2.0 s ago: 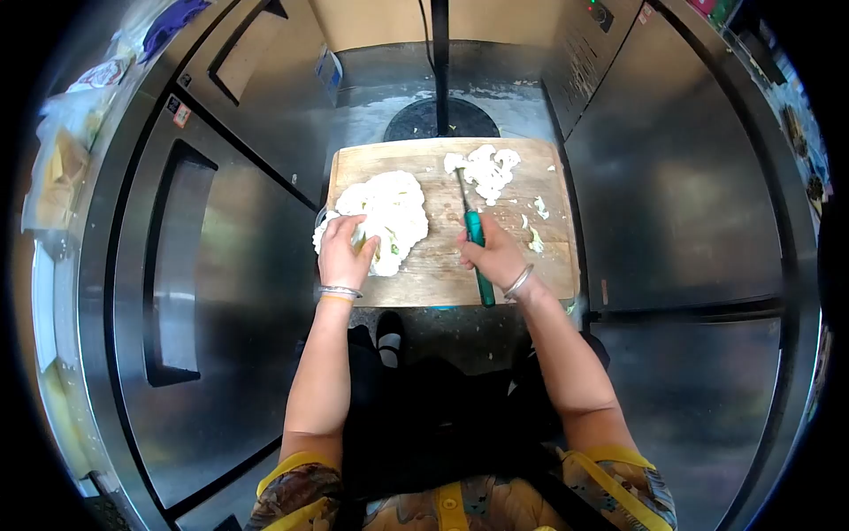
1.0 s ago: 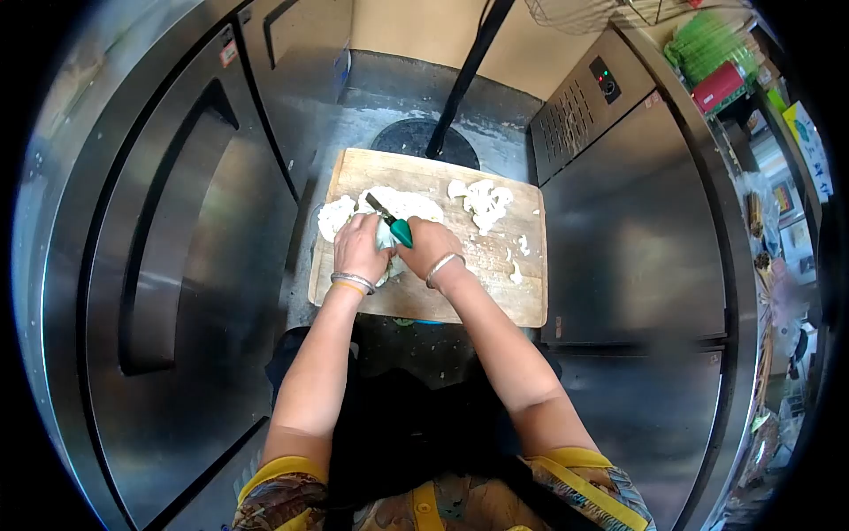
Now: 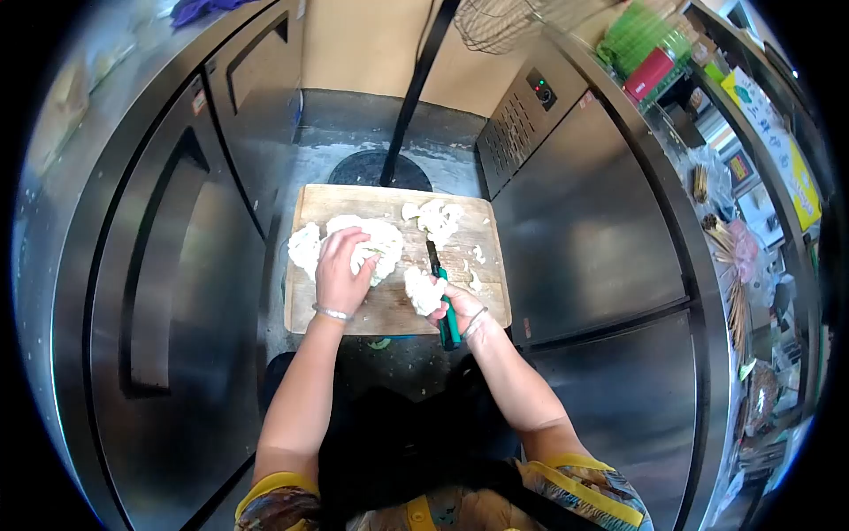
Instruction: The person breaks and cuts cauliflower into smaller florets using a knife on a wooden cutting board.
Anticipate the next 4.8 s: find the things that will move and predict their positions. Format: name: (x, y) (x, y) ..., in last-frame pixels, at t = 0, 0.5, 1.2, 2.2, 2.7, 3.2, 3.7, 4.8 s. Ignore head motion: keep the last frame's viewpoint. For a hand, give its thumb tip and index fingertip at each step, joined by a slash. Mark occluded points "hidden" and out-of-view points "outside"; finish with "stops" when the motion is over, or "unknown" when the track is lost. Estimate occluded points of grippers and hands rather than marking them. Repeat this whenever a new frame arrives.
green-handled utility knife: (443, 289) (464, 287) (488, 282) (477, 291) (497, 284) (484, 287) (484, 279) (490, 270)
cauliflower floret with long stem: (423, 289) (452, 273) (446, 252) (448, 257) (439, 253) (437, 245) (447, 255) (458, 253)
left hand: (375, 261)/(364, 240) (456, 286)/(454, 262) (446, 263)/(436, 240) (447, 274)/(440, 245) (437, 265)/(428, 235) (436, 250)/(429, 241) (448, 262)/(439, 246) (452, 268)/(451, 255)
right hand: (430, 275)/(424, 280) (453, 266)/(445, 265) (481, 288)/(491, 272) (475, 301)/(484, 289) (492, 292)/(503, 280) (477, 293)/(486, 289) (463, 285)/(467, 270) (470, 273)/(468, 269)

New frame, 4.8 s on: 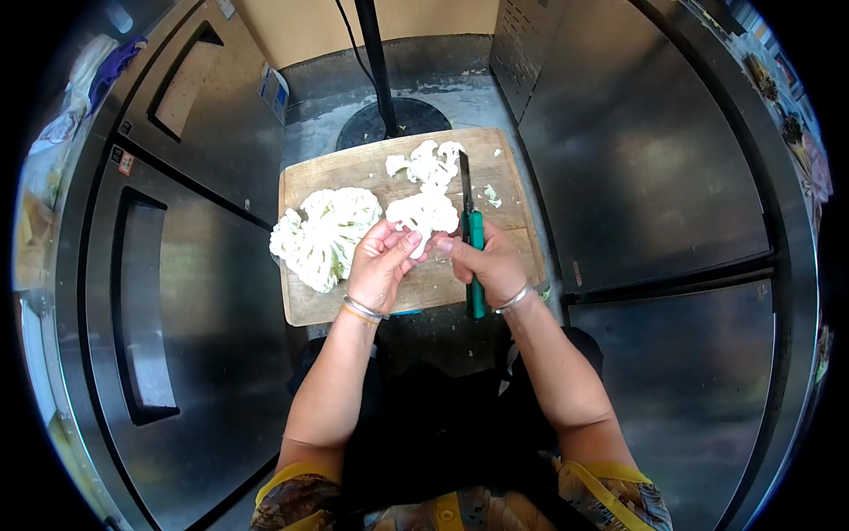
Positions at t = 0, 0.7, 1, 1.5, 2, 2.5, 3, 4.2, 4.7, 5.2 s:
green-handled utility knife: (472, 231) (507, 248) (487, 289) (478, 283) (500, 264) (473, 237) (479, 246) (469, 269) stops
cauliflower floret with long stem: (423, 216) (441, 260) (446, 261) (447, 261) (448, 238) (449, 253) (441, 245) (448, 246) (451, 242) (442, 248)
left hand: (417, 238)/(419, 219) (447, 255)/(433, 242) (453, 253)/(434, 248) (455, 255)/(433, 249) (434, 233)/(436, 216) (445, 260)/(445, 236) (437, 249)/(429, 232) (440, 252)/(433, 241) (443, 248)/(424, 227) (442, 246)/(426, 228)
right hand: (440, 242)/(443, 234) (486, 239)/(490, 239) (473, 291)/(484, 295) (470, 284)/(481, 288) (479, 265)/(485, 269) (459, 247)/(468, 223) (467, 248)/(480, 246) (473, 278)/(481, 277) stops

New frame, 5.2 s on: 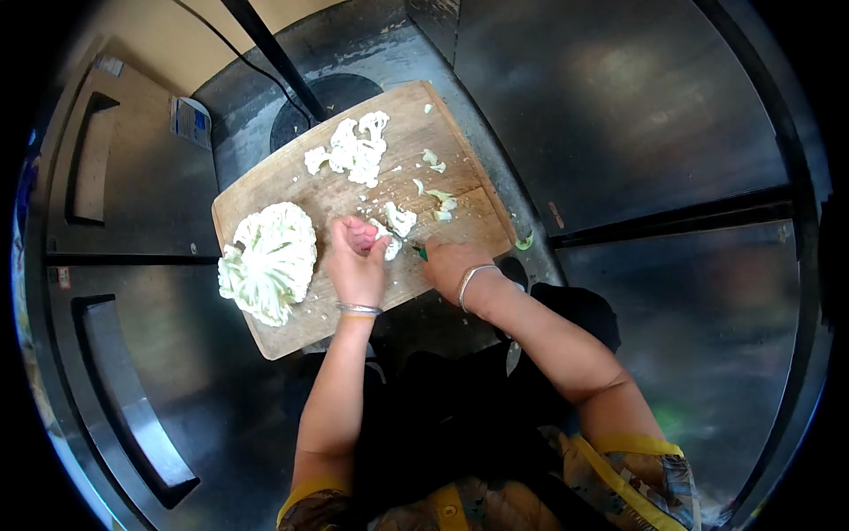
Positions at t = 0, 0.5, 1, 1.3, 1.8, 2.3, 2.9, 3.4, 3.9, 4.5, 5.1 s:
green-handled utility knife: (422, 252) (395, 208) (399, 136) (411, 169) (399, 214) (406, 220) (404, 242) (403, 245) (402, 247) (401, 249) (402, 197)
cauliflower floret with long stem: (386, 242) (370, 239) (367, 240) (372, 231) (368, 221) (374, 232) (374, 231) (374, 230) (374, 230) (376, 238) (366, 238)
small cut cauliflower piece: (401, 219) (378, 212) (362, 145) (349, 149) hidden hidden hidden hidden hidden hidden hidden
left hand: (386, 239)/(360, 226) (366, 242)/(354, 234) (360, 245)/(351, 234) (362, 241)/(356, 227) (359, 236)/(351, 220) (370, 240)/(359, 232) stops
right hand: (425, 263)/(439, 257) (385, 233)/(397, 195) (372, 149)/(391, 140) (384, 178)/(394, 174) (372, 231)/(380, 216) (391, 230)/(406, 224) (401, 253)/(418, 244) (403, 255)/(419, 246) unknown

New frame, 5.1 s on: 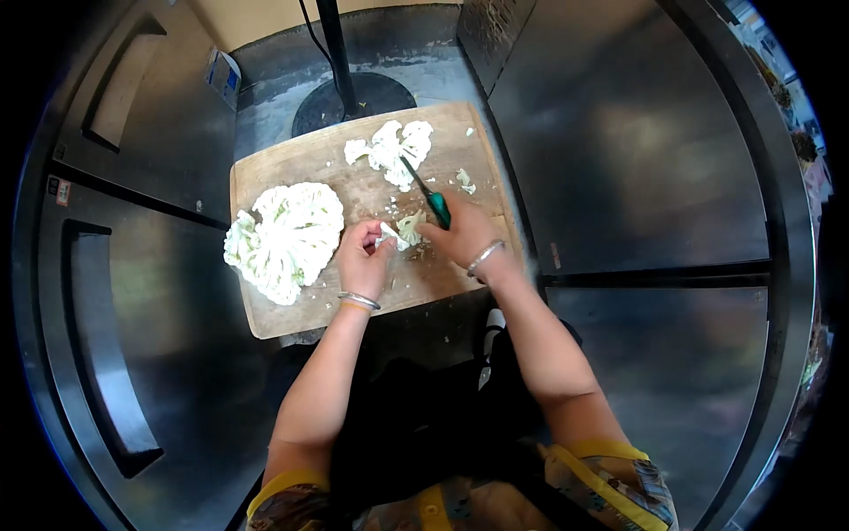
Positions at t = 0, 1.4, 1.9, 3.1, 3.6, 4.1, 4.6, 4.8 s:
green-handled utility knife: (439, 207) (464, 203) (462, 214) (510, 188) (468, 207) (335, 240) (295, 256) (290, 254)
cauliflower floret with long stem: (391, 238) (416, 214) (419, 217) (371, 145) hidden hidden hidden hidden
small cut cauliflower piece: (411, 227) (361, 181) (361, 181) (361, 181) (361, 181) hidden hidden hidden
broad cauliflower floret: (240, 242) (240, 242) (240, 242) (240, 242) (239, 239) (238, 233) (248, 226) (250, 228)
left hand: (391, 240)/(381, 226) (434, 217)/(428, 199) (439, 224)/(430, 210) (374, 175)/(377, 149) (246, 264)/(239, 257) (243, 251)/(238, 234) (245, 233)/(239, 217) (248, 239)/(242, 222)
right hand: (425, 228)/(439, 214) (441, 211)/(441, 208) (447, 227)/(449, 223) (485, 183)/(487, 183) (454, 189)/(453, 182) (321, 253)/(326, 242) (284, 279)/(293, 253) (274, 274)/(290, 259)

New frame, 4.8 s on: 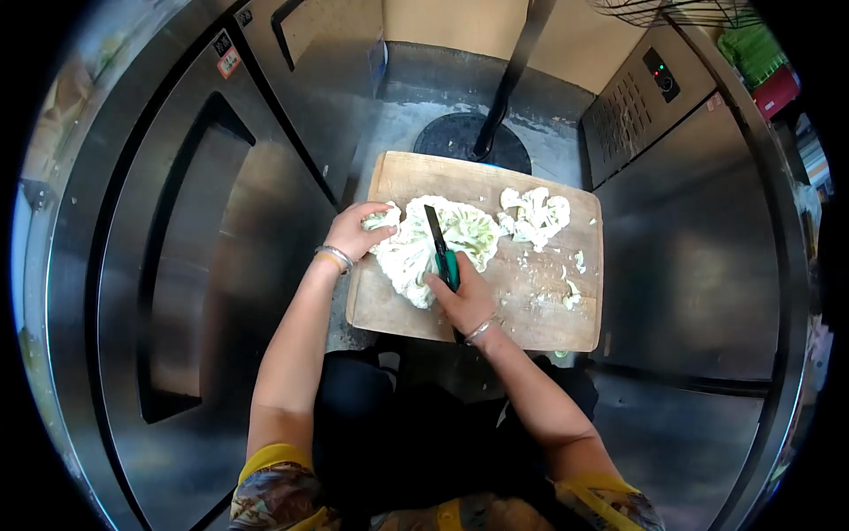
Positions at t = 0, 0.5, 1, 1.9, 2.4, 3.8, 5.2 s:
green-handled utility knife: (447, 265) (443, 231) (534, 348) (569, 321) (534, 289) (527, 333) (530, 293)
large cauliflower head: (432, 244) (424, 217) stops
broad cauliflower floret: (382, 219) (336, 182) (490, 317) (502, 295) (493, 281) (491, 294) (492, 294)
left hand: (395, 231)/(388, 211) (332, 181)/(322, 165) (508, 321)/(505, 312) (517, 308)/(520, 287) (491, 300)/(496, 276) (495, 303)/(495, 288) (503, 298)/(508, 284)
right hand: (427, 277)/(440, 269) (430, 241)/(443, 232) (529, 359)/(541, 349) (565, 327)/(572, 328) (518, 302)/(528, 290) (524, 345)/(535, 341) (526, 305)/(532, 284)

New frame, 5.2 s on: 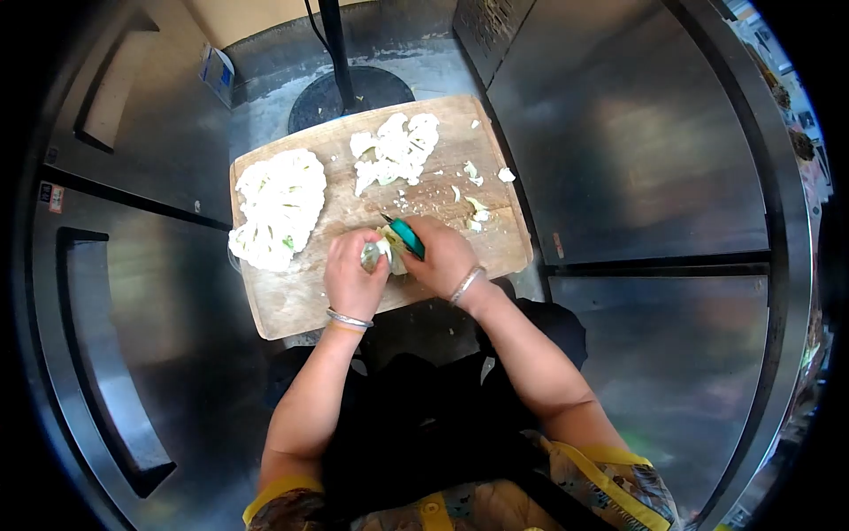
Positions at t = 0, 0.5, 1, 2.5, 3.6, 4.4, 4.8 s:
green-handled utility knife: (407, 238) (456, 211) (475, 239) (472, 226) (437, 242) (421, 259) (433, 254)
broad cauliflower floret: (382, 251) (363, 242) (353, 247) (353, 247) (353, 247) (375, 245) (383, 244)
cauliflower floret half: hidden (408, 228) (419, 248) (347, 190) (341, 163) stops
left hand: (380, 255)/(375, 240) (349, 246)/(350, 218) (411, 234)/(407, 224) (339, 236)/(336, 225) (333, 251)/(325, 229) (371, 253)/(356, 239) (377, 250)/(368, 232)
right hand: (407, 253)/(405, 227) (434, 214)/(433, 214) (458, 246)/(468, 227) (453, 245)/(459, 236) (419, 261)/(420, 250) (409, 280)/(411, 258) (419, 272)/(424, 258)

